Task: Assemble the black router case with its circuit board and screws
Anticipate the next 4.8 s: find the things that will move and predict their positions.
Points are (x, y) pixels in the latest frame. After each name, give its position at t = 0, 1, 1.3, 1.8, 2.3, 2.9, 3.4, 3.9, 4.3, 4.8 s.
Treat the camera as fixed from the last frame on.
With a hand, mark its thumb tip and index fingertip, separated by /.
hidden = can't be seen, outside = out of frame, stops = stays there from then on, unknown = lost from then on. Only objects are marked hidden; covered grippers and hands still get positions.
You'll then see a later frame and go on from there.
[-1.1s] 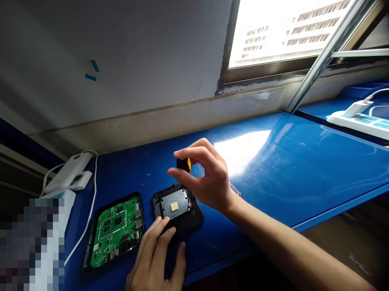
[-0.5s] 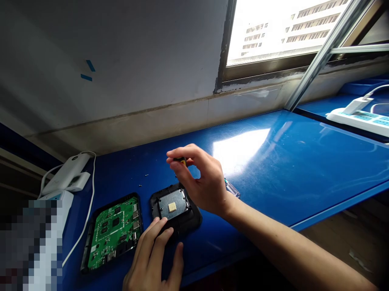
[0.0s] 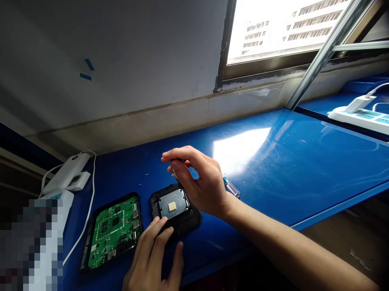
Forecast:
black and yellow screwdriver: (180, 167) (181, 173) (180, 175) (183, 176) (183, 178) (183, 179) (182, 181) (185, 176) (187, 180) (185, 180)
right hand: (174, 162)/(165, 161) (179, 160)/(170, 160) (164, 174)/(167, 169) (169, 172)/(168, 169) (177, 168)/(168, 163) (188, 165)/(170, 158) (184, 170)/(168, 166) (180, 166)/(172, 161) (192, 163)/(174, 159) (189, 165)/(173, 162)

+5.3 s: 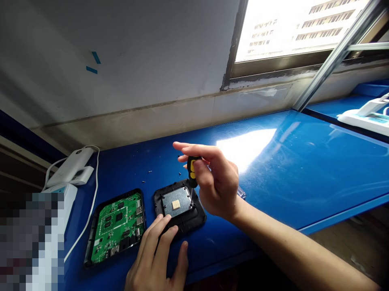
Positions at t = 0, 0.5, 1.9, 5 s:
black and yellow screwdriver: (193, 177) (194, 177) (195, 176) (195, 167)
right hand: (194, 161)/(182, 155) (196, 163)/(182, 156) (189, 159)/(187, 155) (194, 149)/(191, 144)

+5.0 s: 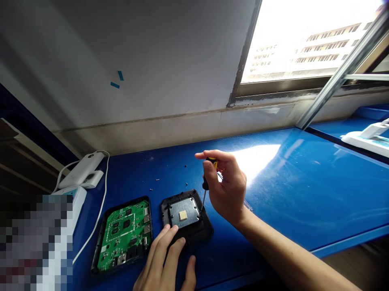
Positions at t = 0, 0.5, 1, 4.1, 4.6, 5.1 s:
black and yellow screwdriver: (207, 179) (194, 169) (188, 171) (194, 164) (195, 161) (200, 166)
right hand: (206, 162)/(204, 157) (197, 164)/(204, 158) (193, 163)/(193, 159) (200, 152)/(203, 151) (202, 151)/(203, 151) (211, 145)/(210, 146)

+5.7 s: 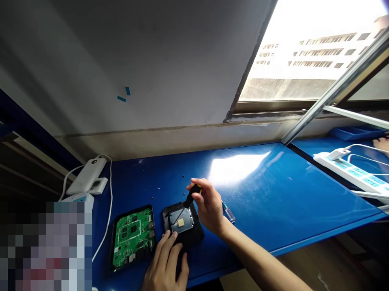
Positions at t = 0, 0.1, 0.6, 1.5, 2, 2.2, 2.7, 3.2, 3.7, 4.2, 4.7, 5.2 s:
black and yellow screwdriver: (188, 201) (188, 202) (183, 209) (178, 209) (169, 208) (167, 210) (164, 210) (174, 209) (174, 204) (166, 204) (171, 212) (173, 213)
left hand: (179, 252)/(183, 246) (179, 253)/(183, 246) (178, 252)/(182, 245) (178, 255)/(183, 246) (179, 255)/(182, 245) (179, 254)/(183, 245) (181, 251)/(181, 240) stops
right hand: (196, 194)/(192, 182) (194, 195)/(190, 182) (183, 211)/(179, 193) (183, 206)/(178, 190) (171, 201)/(161, 195) (169, 204)/(160, 199) (167, 205)/(157, 196) (165, 210)/(162, 196) (161, 208)/(160, 199) (154, 212)/(153, 201) (156, 212)/(155, 204) (159, 215)/(160, 203)

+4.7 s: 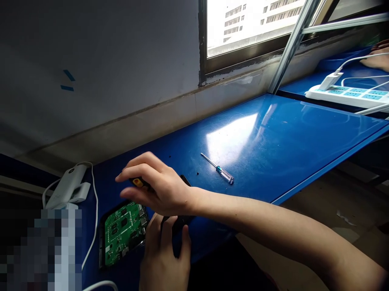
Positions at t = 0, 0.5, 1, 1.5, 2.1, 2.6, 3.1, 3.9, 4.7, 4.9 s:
black and yellow screwdriver: (143, 186) (142, 184) (142, 181) (145, 176) (148, 174) (147, 176) (149, 173) (153, 171) (169, 154) (162, 163)
right hand: (120, 189)/(117, 181) (121, 190)/(120, 177) (121, 188)/(122, 177) (129, 180)/(123, 172) (145, 170)/(129, 168) (142, 174)/(128, 173) (142, 174)/(132, 166) (147, 171)/(133, 162) (163, 138)/(164, 128) (156, 149)/(154, 138)

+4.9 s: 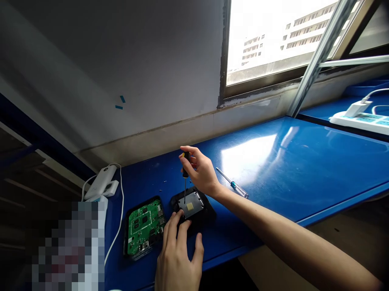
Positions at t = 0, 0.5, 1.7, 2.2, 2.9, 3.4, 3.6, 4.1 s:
black and yellow screwdriver: (185, 171) (182, 177) (178, 179) (180, 178) (179, 179) (182, 175) (185, 169) (188, 169)
right hand: (181, 159)/(180, 150) (177, 166)/(175, 156) (174, 170)/(171, 161) (177, 165)/(172, 156) (174, 169)/(171, 158) (180, 163)/(177, 151) (184, 157)/(183, 146) (186, 155)/(185, 146)

